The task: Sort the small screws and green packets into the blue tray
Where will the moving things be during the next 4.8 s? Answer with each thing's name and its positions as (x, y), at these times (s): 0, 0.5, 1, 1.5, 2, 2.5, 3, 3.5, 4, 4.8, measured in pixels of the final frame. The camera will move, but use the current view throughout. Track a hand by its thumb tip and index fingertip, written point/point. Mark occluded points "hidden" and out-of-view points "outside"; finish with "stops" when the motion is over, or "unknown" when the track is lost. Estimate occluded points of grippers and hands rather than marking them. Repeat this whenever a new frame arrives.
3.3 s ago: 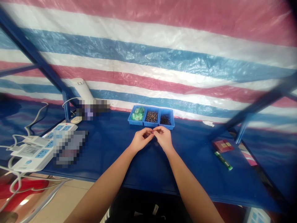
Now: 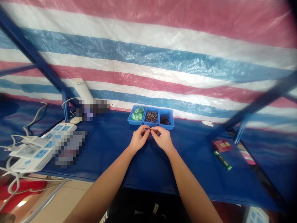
small black screw: (150, 129) (151, 128) (150, 128) (151, 129) (152, 128) (162, 125) hidden hidden hidden hidden
right hand: (153, 131)/(150, 129) (154, 130)/(152, 127) (153, 131)/(151, 128) (151, 131)/(149, 132) (153, 127)/(151, 130) (165, 122)/(166, 121) (155, 134)/(153, 130) (154, 133)/(152, 132) (154, 130)/(152, 129) (153, 130)/(152, 128)

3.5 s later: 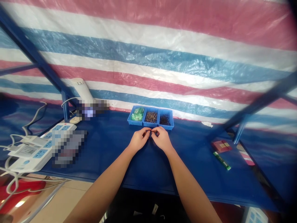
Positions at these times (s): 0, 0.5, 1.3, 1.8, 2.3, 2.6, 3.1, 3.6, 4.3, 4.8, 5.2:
small black screw: (151, 130) (151, 129) (151, 128) (151, 128) (151, 129) (150, 128) (151, 129) (151, 129) (152, 129) (154, 129) (161, 126)
right hand: (154, 133)/(151, 132) (154, 130)/(152, 129) (153, 130)/(152, 129) (153, 130)/(152, 128) (153, 130)/(152, 128) (152, 130)/(151, 129) (152, 130)/(151, 129) (153, 129)/(152, 128) (153, 128)/(152, 128) (155, 127)/(154, 128) (164, 123)/(164, 123)

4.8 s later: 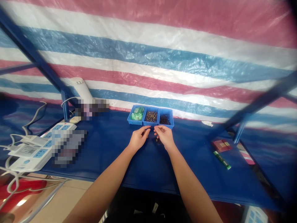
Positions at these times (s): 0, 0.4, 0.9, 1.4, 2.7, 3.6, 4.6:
small black screw: (154, 128) (161, 126) hidden hidden hidden hidden hidden
right hand: (155, 127)/(154, 128) (164, 123)/(164, 122) (158, 132)/(155, 130) (155, 133)/(153, 129) (153, 131)/(153, 128) stops

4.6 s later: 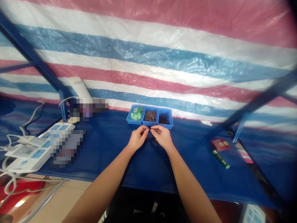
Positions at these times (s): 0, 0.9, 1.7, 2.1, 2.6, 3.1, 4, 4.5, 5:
small black screw: (150, 128) (151, 127) (157, 125) hidden hidden hidden hidden hidden hidden
small black screw: hidden hidden hidden hidden (152, 135) (150, 130) stops
right hand: (152, 130)/(151, 129) (153, 129)/(152, 128) (158, 125)/(158, 124) (158, 127)/(156, 125) (153, 136)/(151, 135) (154, 130)/(151, 130) stops

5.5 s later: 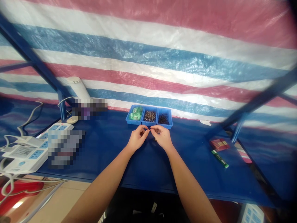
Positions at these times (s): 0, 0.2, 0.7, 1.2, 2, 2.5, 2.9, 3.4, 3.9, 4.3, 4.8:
small black screw: (149, 128) (149, 128) (149, 130) (150, 129) (151, 128) (150, 128) (158, 126) hidden hidden hidden hidden
right hand: (153, 130)/(150, 128) (152, 130)/(150, 129) (151, 130)/(150, 131) (151, 129)/(150, 129) (152, 129)/(150, 129) (152, 128)/(151, 128) (160, 124)/(160, 124) (160, 126)/(159, 128) (158, 134)/(157, 134) (160, 133)/(158, 135) (154, 130)/(151, 125)

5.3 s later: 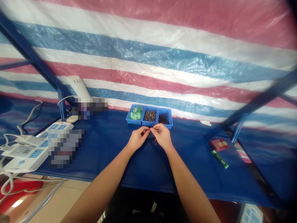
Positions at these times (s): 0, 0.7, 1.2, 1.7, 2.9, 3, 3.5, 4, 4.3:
right hand: (152, 129)/(153, 129) (151, 130)/(149, 128) (151, 131)/(149, 129) (150, 131)/(148, 130) (148, 131)/(147, 130) (148, 131)/(147, 130) (149, 131)/(147, 130) (150, 130)/(148, 129) (150, 130)/(149, 126)

